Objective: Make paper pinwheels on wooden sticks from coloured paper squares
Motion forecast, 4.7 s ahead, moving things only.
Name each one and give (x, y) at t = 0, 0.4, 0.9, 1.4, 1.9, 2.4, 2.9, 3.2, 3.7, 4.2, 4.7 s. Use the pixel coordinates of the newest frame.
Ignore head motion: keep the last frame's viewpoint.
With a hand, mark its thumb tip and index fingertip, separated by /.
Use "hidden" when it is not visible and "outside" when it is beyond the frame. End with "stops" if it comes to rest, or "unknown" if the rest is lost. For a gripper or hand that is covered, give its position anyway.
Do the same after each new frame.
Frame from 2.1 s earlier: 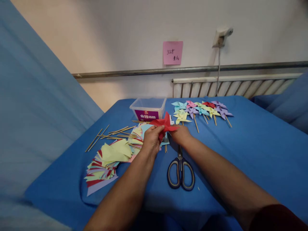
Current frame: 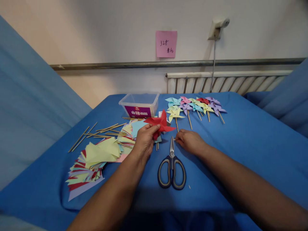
red paper pinwheel: (161, 124) (161, 125) (162, 125) (162, 125) (162, 126) (164, 127) (164, 127) (167, 128) (172, 129) stops
left hand: (162, 125)/(157, 127) (162, 125)/(158, 127) (163, 126)/(159, 127) (163, 126)/(160, 128) (164, 126)/(159, 130) (164, 128)/(161, 129) (165, 128)/(161, 129) (167, 130)/(164, 131) (172, 132)/(169, 133) stops
right hand: (177, 140)/(178, 142) (179, 139)/(178, 140) (178, 139)/(178, 141) (180, 143)/(178, 145) (177, 144)/(177, 146) (179, 142)/(179, 145) (181, 140)/(180, 142) (180, 132)/(179, 130) (177, 133)/(175, 133) stops

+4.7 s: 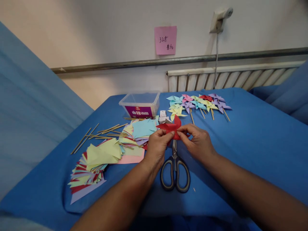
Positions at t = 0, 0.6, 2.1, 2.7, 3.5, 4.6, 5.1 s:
red paper pinwheel: (173, 129) (173, 130) (175, 129) (174, 130) (175, 130) (179, 129) (160, 122)
left hand: (176, 132)/(172, 134) (177, 133)/(172, 137) (177, 133)/(175, 133) (176, 134)/(174, 132) (177, 132)/(171, 136) (179, 137)/(183, 134) (159, 122)/(158, 123)
right hand: (180, 133)/(176, 133) (180, 132)/(177, 132) (176, 133)/(177, 129) (175, 132)/(177, 132) (175, 133)/(175, 133) (179, 131)/(182, 135) (182, 126)/(179, 130)

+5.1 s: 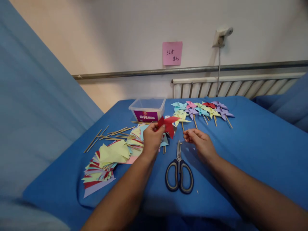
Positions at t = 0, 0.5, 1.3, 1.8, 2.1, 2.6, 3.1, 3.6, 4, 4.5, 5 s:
red paper pinwheel: (167, 125) (159, 123) (155, 123) (160, 123) (169, 128) (172, 129) (172, 128) (175, 129) stops
wooden stick: (165, 150) hidden hidden (176, 139) (178, 138) (183, 137) (182, 148) stops
left hand: (166, 125)/(165, 126) (159, 124)/(155, 124) (155, 124)/(153, 123) (162, 125)/(160, 125) (170, 130)/(168, 132) (174, 131)/(172, 132) (174, 131)/(173, 132) (175, 132)/(175, 133) (176, 132)/(175, 133) stops
right hand: (187, 130)/(184, 134) (166, 151)/(165, 153) (161, 158)/(161, 158) (188, 129)/(189, 132) (189, 127)/(191, 131) (186, 131)/(189, 133) (180, 137)/(180, 139) (178, 138)/(178, 142) stops

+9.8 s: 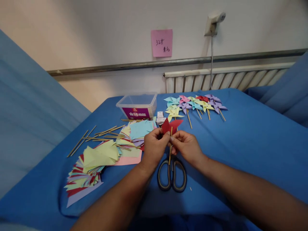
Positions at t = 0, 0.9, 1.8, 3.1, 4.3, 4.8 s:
red paper pinwheel: (170, 127) (167, 127) (168, 125) (166, 132) (174, 140) (173, 141)
wooden stick: (170, 146) (172, 146) (174, 143) (165, 154) (165, 162) (166, 163)
left hand: (171, 133)/(170, 136) (171, 133)/(168, 131) (165, 126)/(165, 123) (166, 131)/(165, 130) (175, 139)/(174, 137) (178, 140)/(174, 139)
right hand: (168, 135)/(172, 142) (168, 137)/(172, 142) (171, 134)/(173, 139) (173, 132)/(172, 136) (181, 126)/(182, 130) (175, 134)/(173, 135)

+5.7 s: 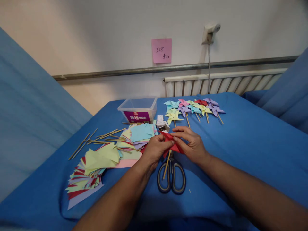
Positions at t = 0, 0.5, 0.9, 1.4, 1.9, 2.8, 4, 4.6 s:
red paper pinwheel: (172, 143) (172, 144) (174, 145) (175, 146) (176, 148) (179, 154) (185, 173) (181, 154)
wooden stick: (167, 165) (167, 165) (167, 166) (167, 167) (169, 168) (167, 171) (164, 179) (166, 170)
left hand: (177, 142)/(174, 140) (178, 142)/(174, 140) (179, 144)/(175, 142) (181, 145)/(176, 143) (181, 146)/(177, 145) (184, 152)/(179, 150) (189, 175)/(188, 170) (185, 155)/(182, 150)
right hand: (176, 138)/(170, 135) (174, 139)/(173, 140) (175, 137)/(175, 138) (174, 139)/(176, 140) (173, 140)/(174, 136) (173, 147)/(175, 143) (189, 170)/(188, 165) (179, 142)/(178, 136)

